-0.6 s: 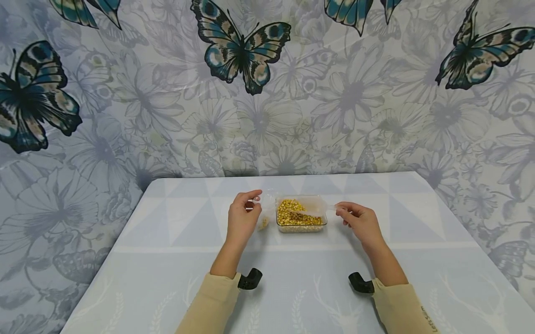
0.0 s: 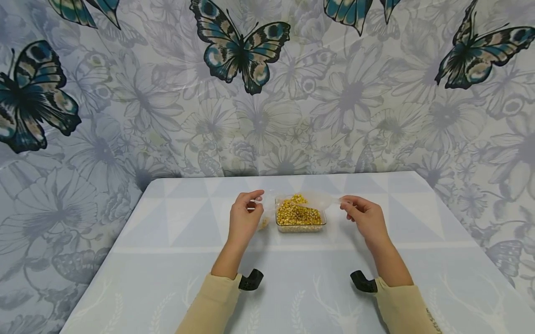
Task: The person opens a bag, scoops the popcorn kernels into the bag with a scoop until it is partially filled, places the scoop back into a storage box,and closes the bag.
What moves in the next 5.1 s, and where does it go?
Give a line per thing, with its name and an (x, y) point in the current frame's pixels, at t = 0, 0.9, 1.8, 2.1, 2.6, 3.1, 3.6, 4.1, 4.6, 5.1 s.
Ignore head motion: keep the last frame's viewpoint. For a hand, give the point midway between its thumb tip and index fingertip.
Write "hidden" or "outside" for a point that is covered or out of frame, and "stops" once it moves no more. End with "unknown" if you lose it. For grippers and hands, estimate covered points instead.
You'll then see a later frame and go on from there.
translucent plastic scoop: (318, 200) (308, 199) (305, 203) (305, 203) (306, 201) (317, 195) (317, 205) (322, 208) (316, 210) (311, 213)
left hand: (261, 198) (270, 202) (273, 205) (273, 205) (271, 203) (262, 200) (257, 198) stops
right hand: (343, 202) (336, 200) (332, 200) (331, 200) (335, 199) (345, 194) (340, 200) (342, 201) (336, 209) (332, 213)

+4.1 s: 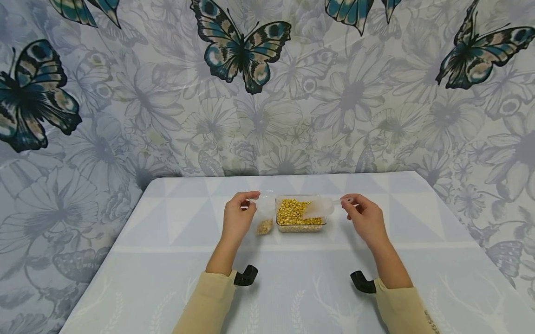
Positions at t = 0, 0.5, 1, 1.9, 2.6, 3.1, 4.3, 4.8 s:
translucent plastic scoop: (322, 208) (317, 210) (312, 212) (313, 212) (312, 207) (316, 203) (307, 198) (306, 198)
left hand: (256, 199) (255, 200) (257, 200) (259, 201) (260, 201) (261, 201) (265, 203) (266, 204)
right hand: (343, 201) (336, 208) (332, 213) (332, 212) (339, 210) (342, 204) (335, 199) (334, 198)

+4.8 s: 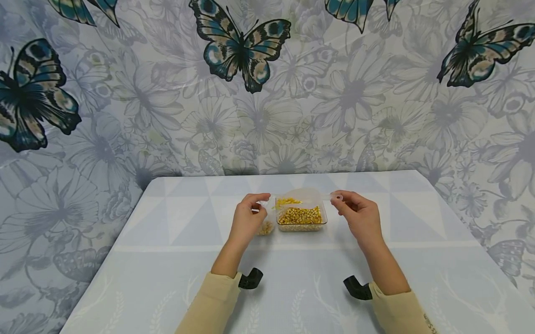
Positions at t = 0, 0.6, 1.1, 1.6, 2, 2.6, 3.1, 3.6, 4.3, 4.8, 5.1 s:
translucent plastic scoop: (306, 198) (306, 199) (306, 200) (309, 198) (322, 197) (324, 206) (318, 209) (315, 210) stops
right hand: (334, 197) (334, 195) (334, 195) (339, 193) (352, 191) (345, 198) (337, 204) (336, 210) stops

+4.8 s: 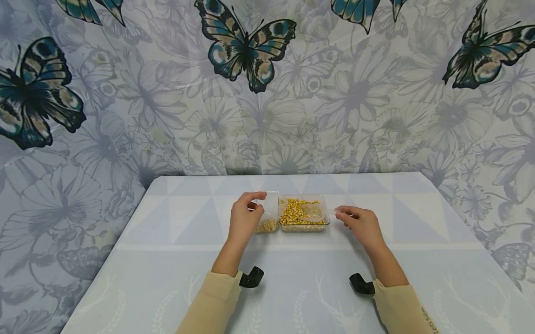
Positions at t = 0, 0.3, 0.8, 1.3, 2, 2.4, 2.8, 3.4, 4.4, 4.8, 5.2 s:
translucent plastic scoop: (316, 212) (315, 212) (315, 208) (317, 205) (325, 198) (324, 194) (317, 196) (311, 199) stops
right hand: (338, 211) (339, 212) (340, 211) (344, 208) (352, 200) (351, 197) (346, 198) (340, 199) stops

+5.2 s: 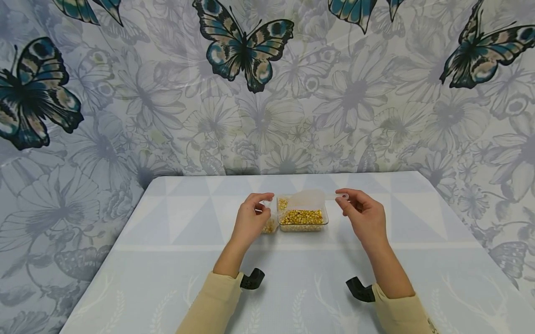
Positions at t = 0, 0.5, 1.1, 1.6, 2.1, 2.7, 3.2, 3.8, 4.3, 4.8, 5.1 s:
translucent plastic scoop: (310, 199) (318, 198) (324, 201) (326, 206) (320, 210) (315, 213) (313, 214) (313, 213) (314, 212) (313, 207) (317, 205)
right hand: (339, 195) (347, 192) (351, 194) (346, 199) (339, 206) (337, 215) (334, 214) (334, 212) (336, 211) (339, 208) (343, 205)

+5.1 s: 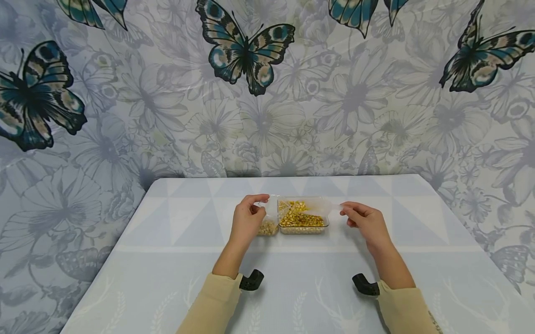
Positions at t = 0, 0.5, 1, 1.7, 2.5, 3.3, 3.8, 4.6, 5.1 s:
translucent plastic scoop: (318, 207) (323, 202) (320, 198) (310, 202) (307, 203) (307, 203) (307, 203) (322, 201) (323, 208)
right hand: (343, 207) (349, 202) (346, 199) (338, 200) (333, 202) (334, 201) (334, 201) (350, 196) (344, 203)

